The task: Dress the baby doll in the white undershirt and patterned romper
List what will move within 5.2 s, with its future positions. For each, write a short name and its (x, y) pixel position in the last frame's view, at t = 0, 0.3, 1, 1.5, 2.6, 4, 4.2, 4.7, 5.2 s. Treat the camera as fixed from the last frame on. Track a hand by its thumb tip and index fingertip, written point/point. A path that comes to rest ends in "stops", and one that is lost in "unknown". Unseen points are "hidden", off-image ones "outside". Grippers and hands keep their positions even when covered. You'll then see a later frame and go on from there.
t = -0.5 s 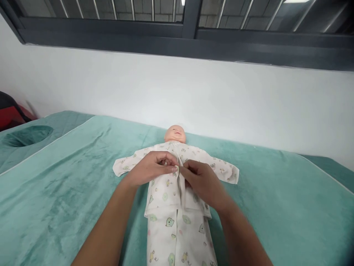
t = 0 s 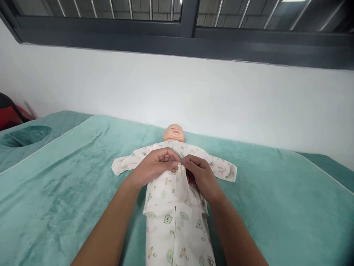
left hand: (179, 162)/(180, 163) (179, 163)/(179, 163) (176, 164)/(176, 163) (180, 164)/(175, 163) (174, 166)/(177, 161) (166, 156)/(167, 158) (153, 152)/(155, 150) (119, 171)/(114, 165) (111, 171)/(112, 161)
right hand: (183, 158)/(187, 173) (182, 159)/(184, 172) (177, 169)/(179, 165) (177, 168)/(178, 163) (179, 166)/(179, 160) (185, 158)/(182, 155) (193, 156)/(189, 148) (232, 169)/(236, 167) (231, 173)/(228, 166)

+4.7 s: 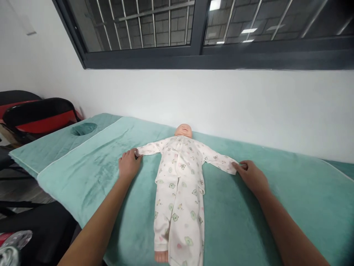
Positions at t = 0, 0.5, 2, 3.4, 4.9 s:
left hand: (141, 155)/(137, 151) (135, 154)/(136, 148) (129, 153)/(133, 143) (168, 181)/(174, 177) (158, 247)/(157, 227)
right hand: (234, 164)/(239, 164) (231, 165)/(230, 161) (185, 179)/(183, 168) (190, 183)/(182, 182) unknown

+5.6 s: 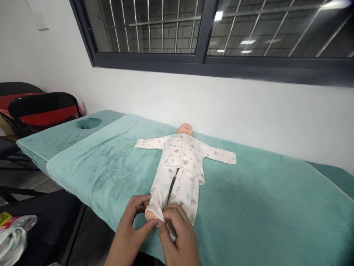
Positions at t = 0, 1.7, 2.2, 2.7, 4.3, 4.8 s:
baby doll in patterned pajamas: (180, 167) (182, 170) (181, 170) (192, 163) (192, 168) (192, 168)

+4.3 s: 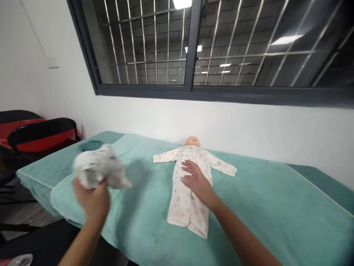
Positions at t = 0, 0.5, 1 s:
white garment with teal print: hidden (259, 175) (255, 190)
right hand: (184, 177)/(187, 162) (251, 176)/(254, 165) (202, 155)/(203, 152)

